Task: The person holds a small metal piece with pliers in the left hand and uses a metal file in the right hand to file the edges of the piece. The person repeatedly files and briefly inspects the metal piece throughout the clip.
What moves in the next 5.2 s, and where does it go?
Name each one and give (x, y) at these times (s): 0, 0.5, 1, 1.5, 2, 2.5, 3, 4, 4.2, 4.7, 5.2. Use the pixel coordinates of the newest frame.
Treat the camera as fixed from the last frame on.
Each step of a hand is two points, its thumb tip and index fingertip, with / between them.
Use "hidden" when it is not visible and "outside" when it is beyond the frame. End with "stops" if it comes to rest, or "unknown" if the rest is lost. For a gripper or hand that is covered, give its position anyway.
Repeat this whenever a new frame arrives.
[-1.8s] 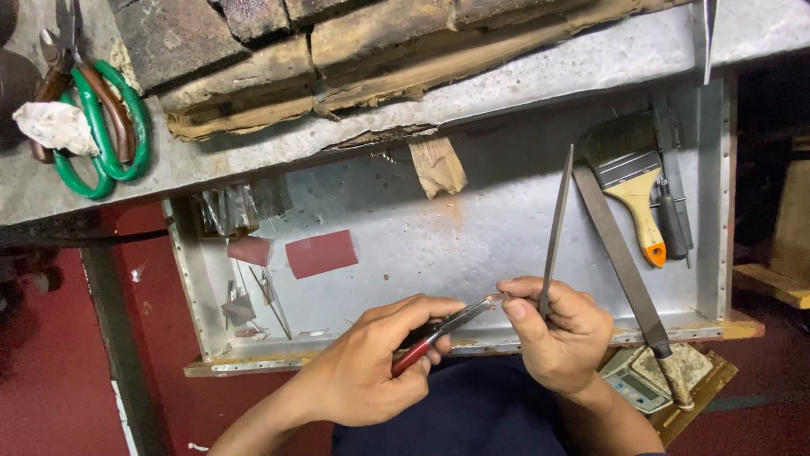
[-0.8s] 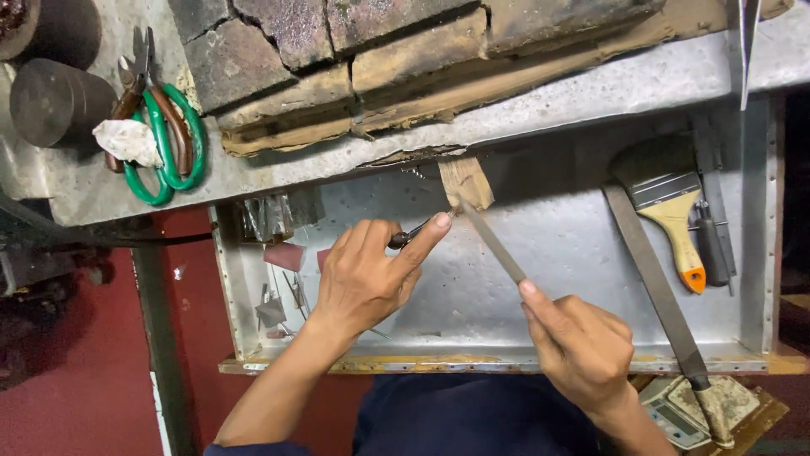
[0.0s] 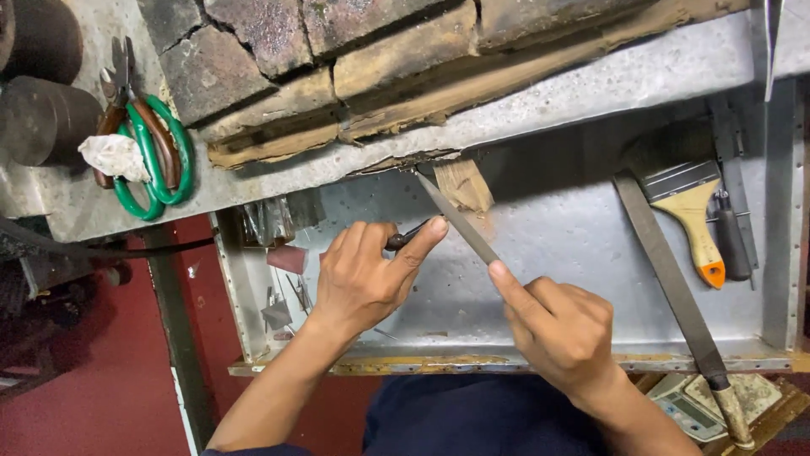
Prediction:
pointed metal file: (473, 238) (499, 261) (489, 251) (486, 248) (494, 255) (485, 247) (491, 253) (491, 255) (503, 264) (481, 244) (506, 269)
left hand: (409, 238)/(438, 230) (394, 240)/(439, 229) (406, 237)/(439, 229) (399, 240)/(439, 228) (401, 239)/(439, 226) (400, 238)/(439, 228) (405, 238)/(441, 229) (397, 243)/(440, 229) (394, 244)/(439, 230) stops
right hand: (528, 282)/(497, 267) (543, 303)/(523, 290) (534, 293)/(512, 282) (535, 288)/(512, 281) (547, 295)/(520, 283) (542, 285)/(514, 279) (543, 298)/(515, 285) (532, 296)/(509, 287) (550, 303)/(522, 295) (526, 284)/(502, 277) (560, 311)/(525, 302)

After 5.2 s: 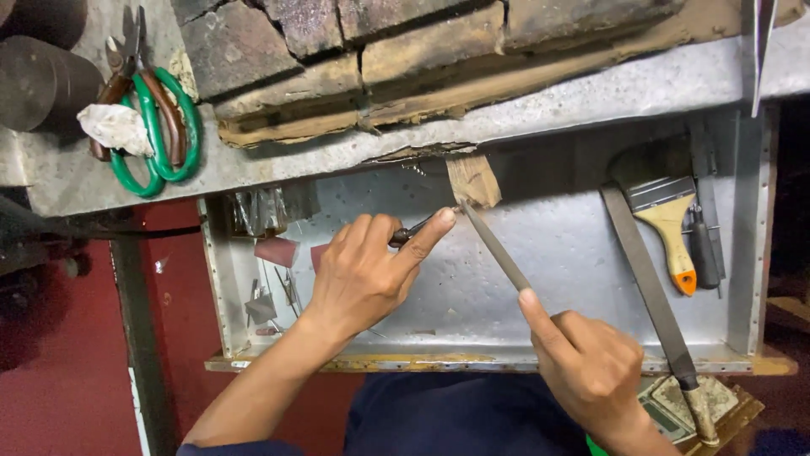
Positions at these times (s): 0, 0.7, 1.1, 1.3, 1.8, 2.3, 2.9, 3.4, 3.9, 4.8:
pointed metal file: (506, 263) (498, 257) (485, 239) (506, 261) (487, 244) (496, 258) (508, 264) (487, 238) (502, 256) (506, 263)
right hand: (555, 305)/(525, 294) (530, 298)/(517, 288) (532, 280)/(506, 270) (558, 302)/(524, 291) (523, 290)/(507, 277) (526, 308)/(510, 289) (556, 310)/(528, 297) (543, 278)/(510, 268) (549, 296)/(522, 285) (550, 307)/(525, 295)

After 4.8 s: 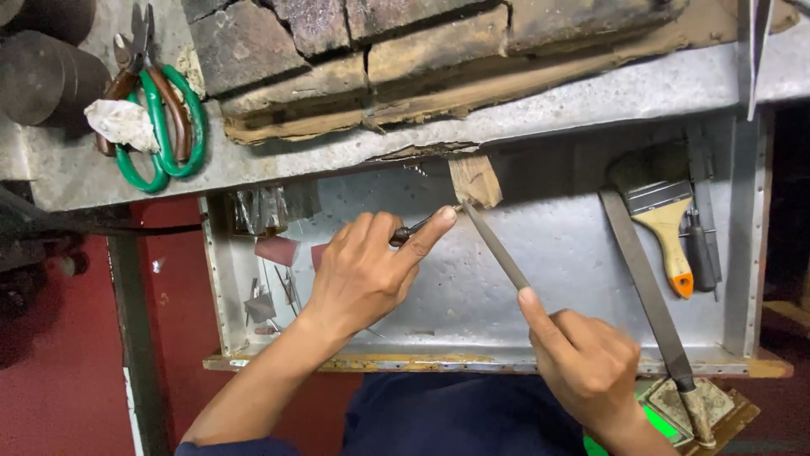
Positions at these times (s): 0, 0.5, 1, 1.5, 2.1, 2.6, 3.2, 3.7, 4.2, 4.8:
pointed metal file: (506, 262) (485, 242) (501, 260) (486, 245) (482, 238) (503, 260) (505, 263) (488, 244) (496, 250) (503, 264)
right hand: (550, 306)/(525, 293) (525, 287)/(503, 273) (531, 306)/(519, 291) (518, 291)/(504, 276) (512, 286)/(497, 268) (534, 305)/(520, 291) (542, 310)/(523, 296) (522, 296)/(509, 277) (527, 296)/(513, 283) (533, 302)/(516, 291)

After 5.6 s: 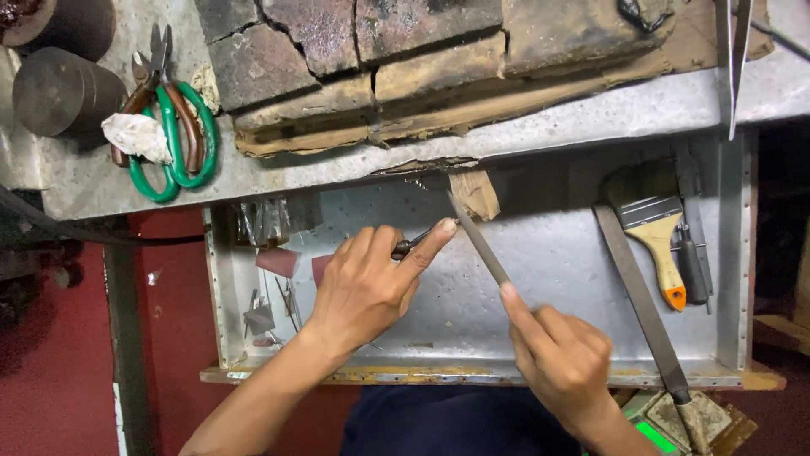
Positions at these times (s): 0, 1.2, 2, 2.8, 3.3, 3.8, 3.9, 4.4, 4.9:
red-handled pliers: (406, 247) (406, 245) (408, 246) (407, 246) (410, 256) (441, 352) (444, 355) stops
pointed metal file: (490, 258) (486, 254) (493, 266) (509, 278) (522, 263) (532, 298) (532, 303) (530, 274) (533, 276)
small metal piece: (458, 220) (457, 220) (458, 220) (459, 220) (460, 217) (509, 325) (514, 331) (508, 322) (506, 321)
left hand: (399, 256)/(447, 228) (395, 259)/(446, 227) (395, 257)/(448, 229) (399, 263)/(446, 228) (414, 276)/(441, 221) (437, 378)/(489, 322) (435, 376)/(491, 332) (428, 387)/(495, 325) (432, 386)/(493, 324)
right hand: (517, 304)/(507, 289) (517, 298)/(505, 283) (521, 311)/(509, 294) (545, 320)/(528, 308) (539, 310)/(539, 288) (503, 340)/(517, 301) (505, 343)/(514, 313) (499, 336)/(501, 310) (498, 335)/(496, 311)

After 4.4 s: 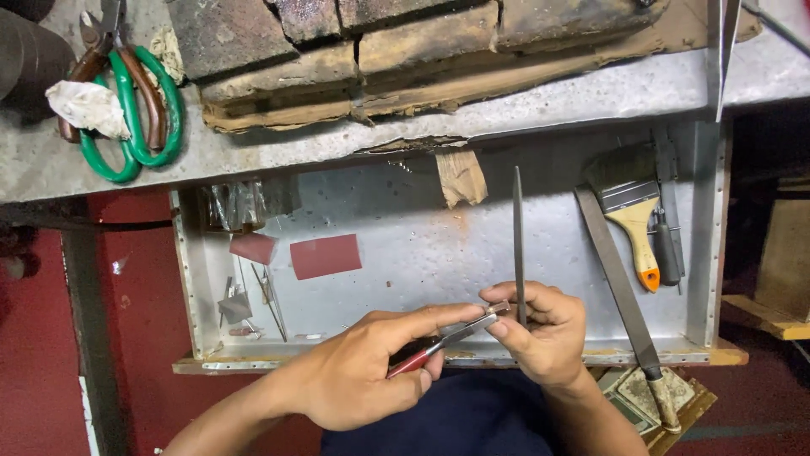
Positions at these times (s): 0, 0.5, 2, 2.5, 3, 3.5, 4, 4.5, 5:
red-handled pliers: (434, 347) (435, 347) (394, 229) (396, 225) (397, 227) (396, 227) (401, 230) (399, 230) (397, 238)
pointed metal file: (519, 260) (522, 261) (482, 251) (465, 226) (483, 243) (461, 218) (486, 246) (464, 219) (535, 245)
small metal piece: (497, 308) (496, 307) (449, 204) (442, 205) (445, 204) (443, 204) (450, 208) (447, 205) (453, 208)
left hand: (419, 375)/(486, 311) (423, 375)/(485, 311) (383, 235)/(435, 218) (387, 224)/(434, 216) (376, 227)/(435, 216) (373, 229)/(436, 213) (377, 229)/(438, 217) (371, 233)/(440, 213) (380, 252)/(441, 216)
right hand: (488, 321)/(489, 296) (487, 321)/(485, 297) (517, 292)/(500, 277) (515, 268)/(477, 252) (522, 280)/(494, 267) (508, 260)/(472, 241) (525, 284)/(499, 272) (507, 264)/(479, 246) (543, 296)/(552, 274)

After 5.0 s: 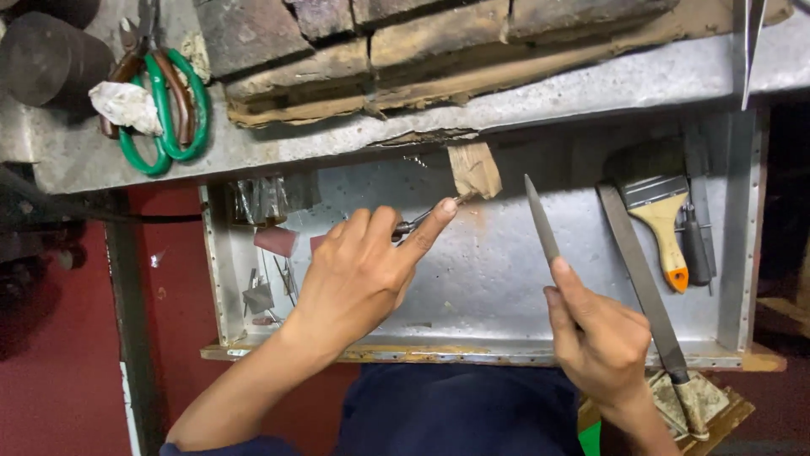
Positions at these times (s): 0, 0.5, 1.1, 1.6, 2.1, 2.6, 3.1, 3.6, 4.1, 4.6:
pointed metal file: (547, 237) (484, 243) (493, 229) (497, 242) (478, 212) (501, 243) (470, 212) (500, 244) (482, 226) (490, 238)
left hand: (391, 242)/(450, 206) (401, 222)/(442, 219) (392, 222)/(445, 210) (402, 217)/(453, 208) (410, 216)/(453, 205) (411, 217)/(451, 209) (414, 218)/(451, 209) (410, 219)/(450, 209) (408, 217)/(451, 207) (393, 216)/(452, 206)
right hand: (555, 289)/(564, 266) (522, 285)/(503, 265) (521, 275)/(512, 255) (517, 295)/(515, 265) (509, 263)/(499, 232) (531, 288)/(525, 261) (512, 260)/(494, 234) (534, 286)/(522, 264) (532, 269)/(505, 246) (527, 284)/(513, 257)

